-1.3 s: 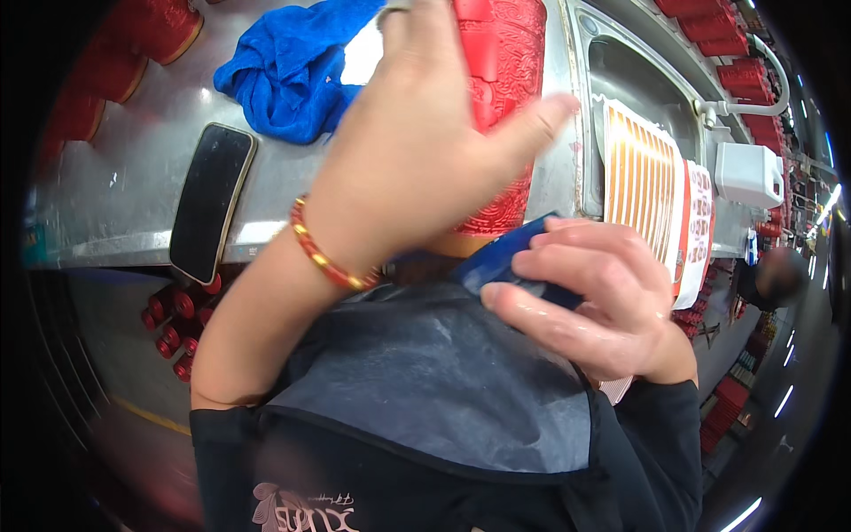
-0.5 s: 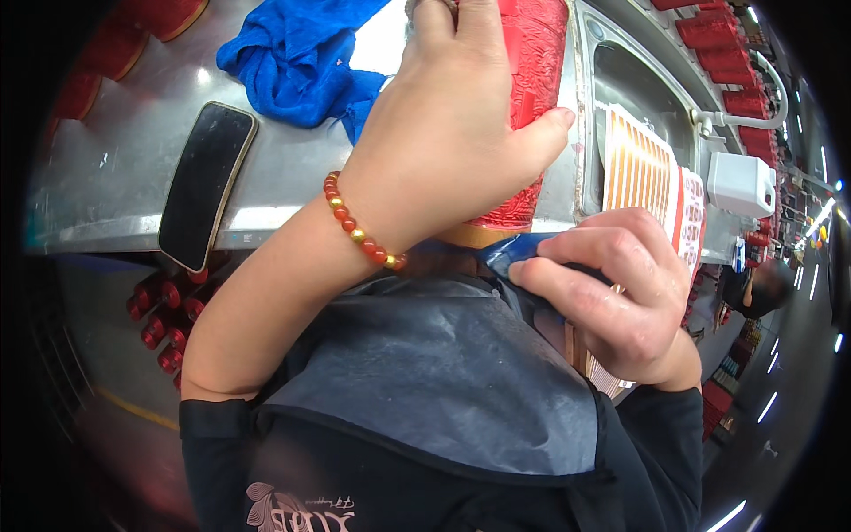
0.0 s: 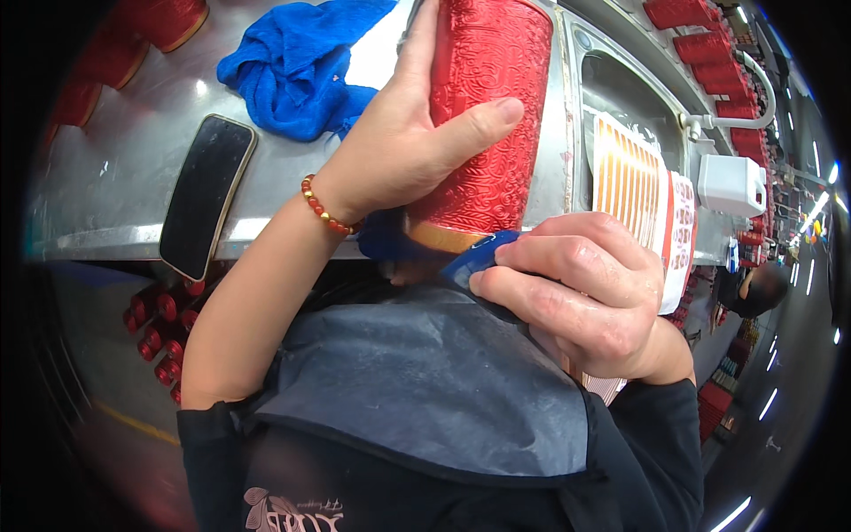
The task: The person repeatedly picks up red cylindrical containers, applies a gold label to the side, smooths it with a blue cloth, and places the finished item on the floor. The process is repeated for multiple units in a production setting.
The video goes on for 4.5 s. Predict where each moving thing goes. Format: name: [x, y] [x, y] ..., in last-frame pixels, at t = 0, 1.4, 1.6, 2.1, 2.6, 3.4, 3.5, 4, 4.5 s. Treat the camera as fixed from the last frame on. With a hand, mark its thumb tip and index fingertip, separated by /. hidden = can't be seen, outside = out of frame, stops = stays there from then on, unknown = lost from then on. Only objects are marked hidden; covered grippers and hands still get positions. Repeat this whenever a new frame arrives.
red embossed bottle: [484, 106] [492, 110] [487, 104] [480, 103] [488, 116] [470, 115] [476, 119] [469, 117] [470, 115]
blue scraper card: [479, 259] [492, 270] [485, 268] [489, 268] [499, 270] [545, 245] [547, 251] [549, 243] [543, 241]
left hand: [532, 124]/[507, 47] [540, 138]/outside [527, 122]/[462, 12] [522, 124]/[466, 26] [542, 145]/outside [476, 68]/[439, 23] [504, 94]/[440, 20] [486, 104]/[430, 31] [485, 114]/[413, 27]
right hand: [514, 307]/[489, 277] [524, 312]/[501, 279] [518, 313]/[495, 283] [520, 304]/[500, 281] [535, 286]/[519, 267] [528, 250]/[539, 233] [536, 251]/[548, 231] [531, 244]/[547, 222] [530, 243]/[542, 221]

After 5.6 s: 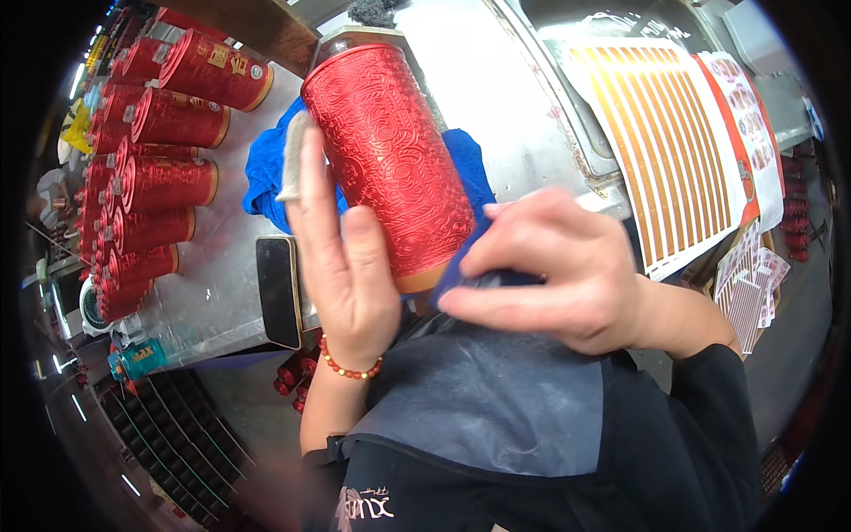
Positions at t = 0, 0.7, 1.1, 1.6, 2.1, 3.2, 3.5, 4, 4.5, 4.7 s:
red embossed bottle: [388, 162] [380, 151] [396, 143] [396, 153] [385, 160] [410, 160] [407, 161] stops
blue scraper card: [468, 266] [559, 215] [763, 199] [774, 230] [776, 226] [641, 29] [639, 13] [649, 103] [525, 66] [505, 93]
gold character decal label: hidden [771, 160] [771, 160] [766, 170] [769, 177] [602, 17] outside [296, 62] [203, 235] [330, 174]
left hand: [366, 205]/[320, 129] [402, 249]/[359, 192] [412, 256]/[435, 197] [423, 237]/[338, 150] [427, 248]/[315, 161] [471, 271]/[348, 163] [489, 273]/[362, 166] [476, 258]/[356, 168] [475, 271]/[338, 171] [491, 280]/[336, 160]
right hand: [508, 294]/[475, 279] [578, 239]/[578, 201] [756, 156]/[759, 181] [767, 195]/[770, 208] [771, 197]/[776, 207] [611, 9]/[613, 9] outside [590, 51]/[559, 32] [456, 115]/[421, 111] [409, 86]/[405, 86]

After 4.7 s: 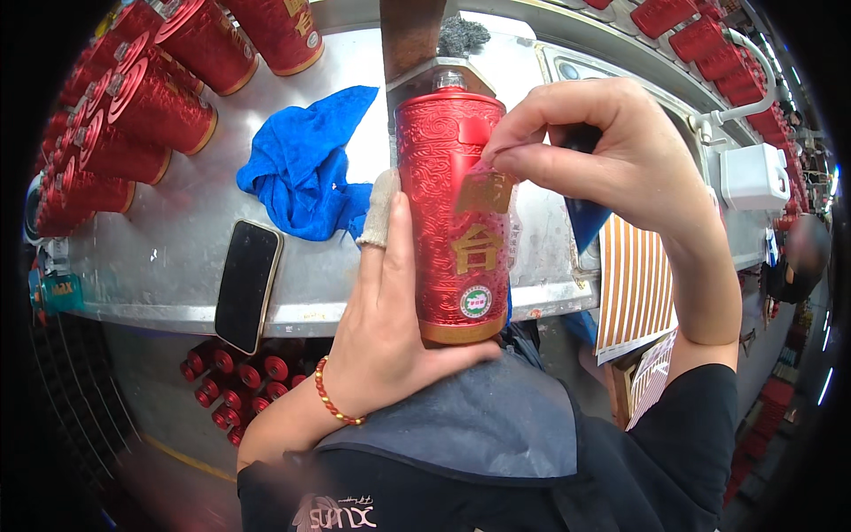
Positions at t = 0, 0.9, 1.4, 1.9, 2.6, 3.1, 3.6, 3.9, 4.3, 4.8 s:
blue scraper card: [585, 206] [555, 197] [551, 197] [555, 218] [535, 243] [532, 230] [535, 225] [535, 225] [532, 225] [532, 216]
gold character decal label: [480, 233] [478, 205] [477, 201] [471, 212] stops
left hand: [486, 338]/[400, 188] [489, 295]/[390, 172] [481, 295]/[391, 168] [438, 173]/[384, 114] [434, 133]/[403, 102] [442, 124]/[418, 100] [455, 136]/[417, 101] [453, 134]/[418, 101] [451, 138]/[419, 101] [448, 141]/[421, 102]
right hand: [511, 159]/[502, 155] [486, 150]/[482, 141] [479, 152]/[479, 131] [504, 142]/[495, 104] [472, 176]/[475, 114] [467, 155]/[462, 115] [472, 152]/[462, 117] [469, 152]/[460, 116] [465, 155]/[457, 119] [466, 146]/[452, 118]

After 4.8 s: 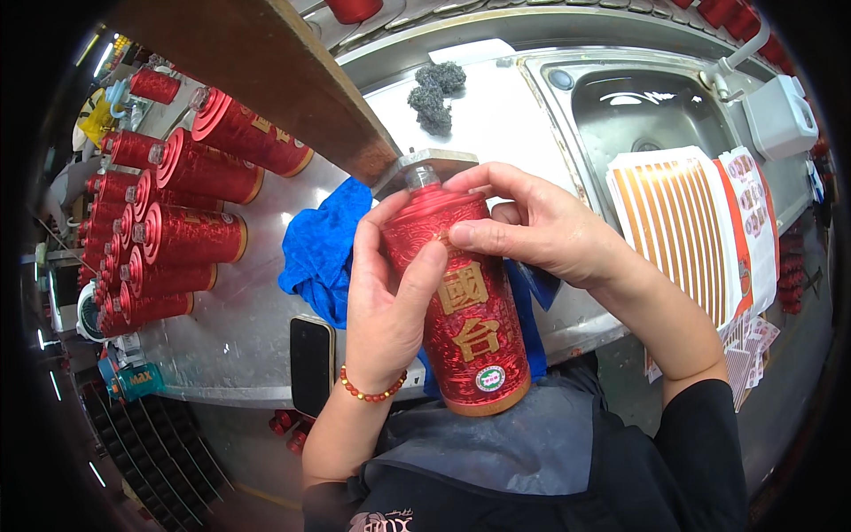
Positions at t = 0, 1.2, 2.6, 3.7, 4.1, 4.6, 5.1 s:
blue scraper card: [540, 283] [550, 305] [557, 353] [564, 382] [557, 377] [554, 376] [562, 345]
gold character decal label: [468, 310] [467, 307] [464, 293] stops
left hand: [435, 242]/[408, 193] [448, 282]/[387, 206] [467, 326]/[404, 235] [475, 354]/[391, 255] [470, 336]/[397, 251] [449, 332]/[395, 251] [471, 334]/[398, 250]
right hand: [456, 238]/[444, 196] [472, 269]/[458, 187] [492, 329]/[485, 224] [499, 371]/[498, 246] [491, 359]/[489, 236] [491, 356]/[490, 236] [491, 316]/[483, 230]

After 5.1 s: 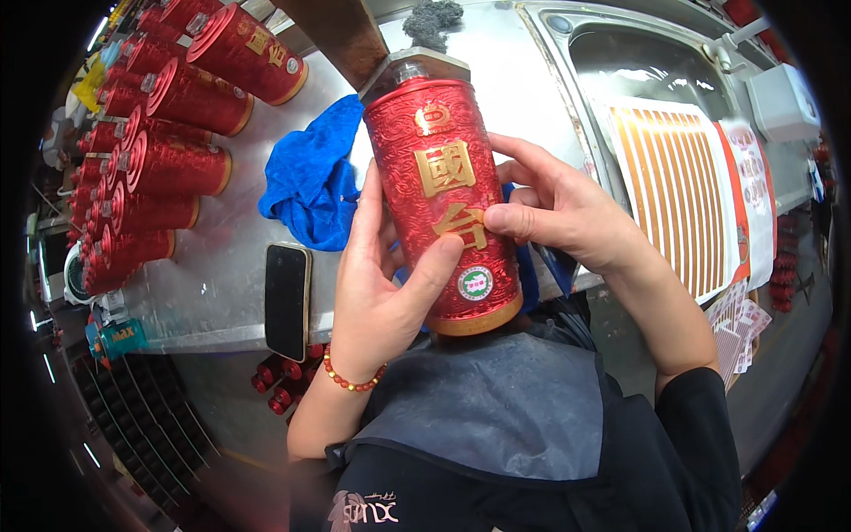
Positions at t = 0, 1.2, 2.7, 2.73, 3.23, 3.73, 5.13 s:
blue scraper card: [558, 266] [558, 293] [564, 285] [563, 283] [555, 274] [546, 239] [477, 68]
gold character decal label: [453, 197] [449, 198] [456, 202] [454, 203] [454, 202] [454, 209] [462, 218]
left hand: [457, 239]/[383, 157] [478, 279]/[384, 170] [460, 271]/[380, 167] [457, 263]/[378, 165] [455, 239]/[387, 156] [445, 187]/[388, 124] [482, 372]/[375, 194]
right hand: [480, 219]/[474, 145] [482, 251]/[481, 152] [489, 246]/[483, 150] [486, 240]/[481, 147] [478, 234]/[477, 146] [465, 187]/[462, 121] [484, 143]/[449, 117]

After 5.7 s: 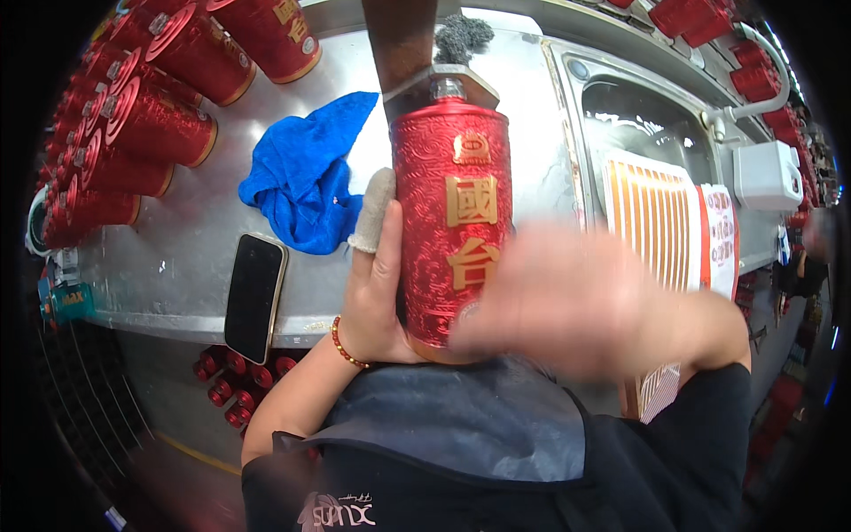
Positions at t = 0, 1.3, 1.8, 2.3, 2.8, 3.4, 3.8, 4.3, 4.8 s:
red embossed bottle: [453, 226] hidden hidden [450, 232] [436, 228] [454, 224] stops
blue scraper card: hidden [462, 249] [466, 211] [561, 112] [563, 166] [483, 359] [476, 320] [465, 359] [493, 132]
gold character decal label: [472, 231] hidden hidden [464, 245] [441, 235] [468, 220] [476, 217] stops
right hand: [502, 313]/[465, 302] [517, 251]/[473, 215] [512, 243]/[465, 221] [548, 155]/[539, 126] [542, 203]/[535, 175] [515, 360]/[479, 354] [513, 348]/[480, 338] [512, 323]/[477, 312] [512, 227]/[459, 224]

